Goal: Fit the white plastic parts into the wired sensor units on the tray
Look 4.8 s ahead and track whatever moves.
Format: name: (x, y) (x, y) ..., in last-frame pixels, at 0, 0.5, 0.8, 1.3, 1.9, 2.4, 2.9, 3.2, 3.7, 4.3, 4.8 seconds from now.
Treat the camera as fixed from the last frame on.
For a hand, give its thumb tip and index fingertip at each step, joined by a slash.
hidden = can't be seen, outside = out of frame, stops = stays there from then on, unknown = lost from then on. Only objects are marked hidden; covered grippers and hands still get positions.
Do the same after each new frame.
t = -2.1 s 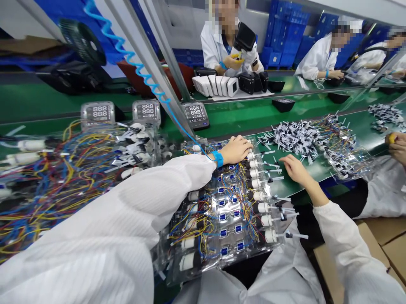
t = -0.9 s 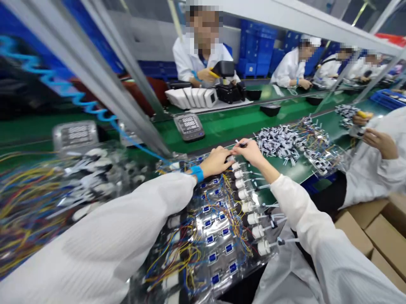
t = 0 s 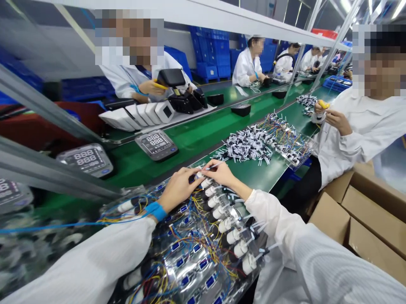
white tube piece with black connector: hidden hidden hidden hidden hidden hidden hidden (222, 159) (224, 162) (226, 154) (220, 143)
left hand: (204, 177)/(201, 171) (204, 176)/(204, 173) (204, 176)/(204, 172) (206, 176)/(204, 172) (206, 176)/(205, 173) (205, 176)/(205, 172) (199, 169)/(199, 174) (199, 171)/(200, 170) (195, 169)/(197, 167) (193, 171)/(197, 167) (194, 170)/(195, 165)
right hand: (200, 172)/(206, 170) (200, 174)/(206, 172) (200, 173)/(205, 172) (203, 171)/(209, 168) (203, 173)/(210, 169) (203, 172)/(211, 168) (224, 150)/(221, 152) (219, 162)/(218, 160) (222, 163)/(220, 161) (224, 151)/(224, 149) (210, 149)/(219, 150)

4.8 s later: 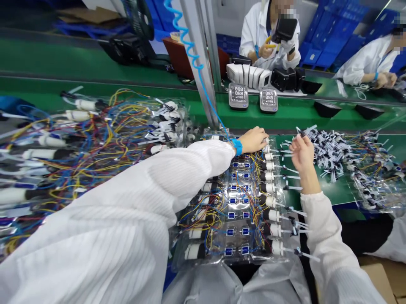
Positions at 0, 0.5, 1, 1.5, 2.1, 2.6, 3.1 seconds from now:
white tube piece with black connector: (303, 133) (287, 127) (280, 139) (279, 139) (278, 139) (275, 139) (277, 135)
right hand: (295, 134)/(298, 139) (278, 127)/(284, 128) (271, 138)/(277, 139) (271, 138)/(276, 139) (272, 138)/(274, 140) (270, 139)/(272, 139) (298, 139)/(294, 137)

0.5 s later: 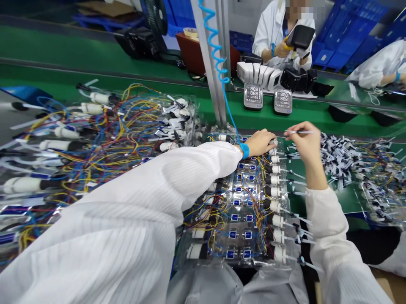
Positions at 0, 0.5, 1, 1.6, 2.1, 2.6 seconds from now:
white tube piece with black connector: (296, 133) (287, 144) (286, 144) (285, 144) (282, 144) (284, 139)
right hand: (288, 133)/(294, 134) (278, 143)/(284, 144) (278, 142)/(283, 144) (279, 143)/(281, 145) (277, 144)/(279, 144) (306, 145)/(302, 143)

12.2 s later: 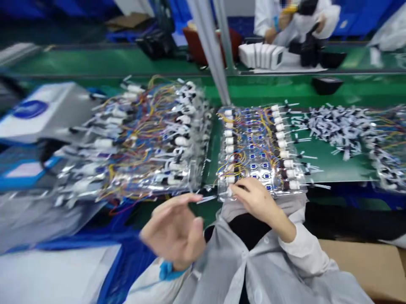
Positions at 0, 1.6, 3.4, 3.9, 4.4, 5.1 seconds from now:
white tube piece with black connector: (204, 199) (226, 188) hidden hidden hidden hidden
white tube piece with black connector: hidden hidden (328, 146) (302, 178) (247, 186) (246, 183)
right hand: (235, 195)/(229, 188) (230, 185)/(233, 180) (325, 145)/(323, 145) (285, 182)/(287, 179) (237, 188)/(237, 188) (235, 183)/(237, 184)

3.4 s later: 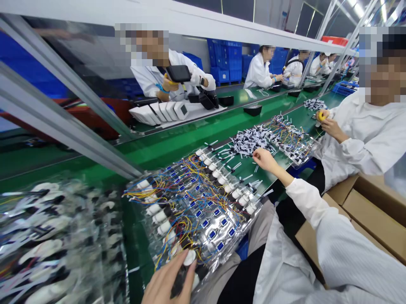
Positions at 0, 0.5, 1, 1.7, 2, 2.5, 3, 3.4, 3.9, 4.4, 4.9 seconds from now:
white tube piece with black connector: (255, 157) (244, 203) (206, 250) (203, 246) (203, 249) (200, 252) (200, 251) (199, 253) (199, 250) (189, 246) (188, 250)
right hand: (253, 158)/(252, 158) (231, 218)/(234, 212) (194, 264)/(194, 263) (189, 260)/(193, 258) (189, 261)/(192, 260) (194, 258)/(190, 263) (191, 260)/(189, 264) (193, 258)/(189, 264) (195, 253)/(189, 264) (187, 250)/(182, 261) (190, 257)/(182, 252)

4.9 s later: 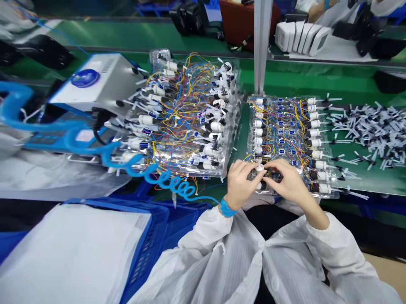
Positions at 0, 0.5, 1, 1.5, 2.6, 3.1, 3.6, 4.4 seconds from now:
white tube piece with black connector: (268, 171) (250, 175) (237, 171) (243, 178) hidden hidden hidden hidden
white tube piece with black connector: hidden hidden hidden hidden (383, 161) (383, 161) (373, 158) (249, 131)
left hand: (264, 170)/(259, 166) (245, 180)/(246, 164) (238, 174)/(243, 165) (249, 183)/(252, 172) (262, 174)/(257, 169) (269, 166)/(264, 158) (261, 165)/(263, 157) (260, 166)/(268, 163)
right hand: (266, 176)/(264, 168) (257, 177)/(257, 176) (264, 163)/(254, 158) (264, 158)/(255, 154) (289, 181)/(285, 177) (286, 184)/(286, 178) (375, 159)/(368, 158) (253, 141)/(258, 141)

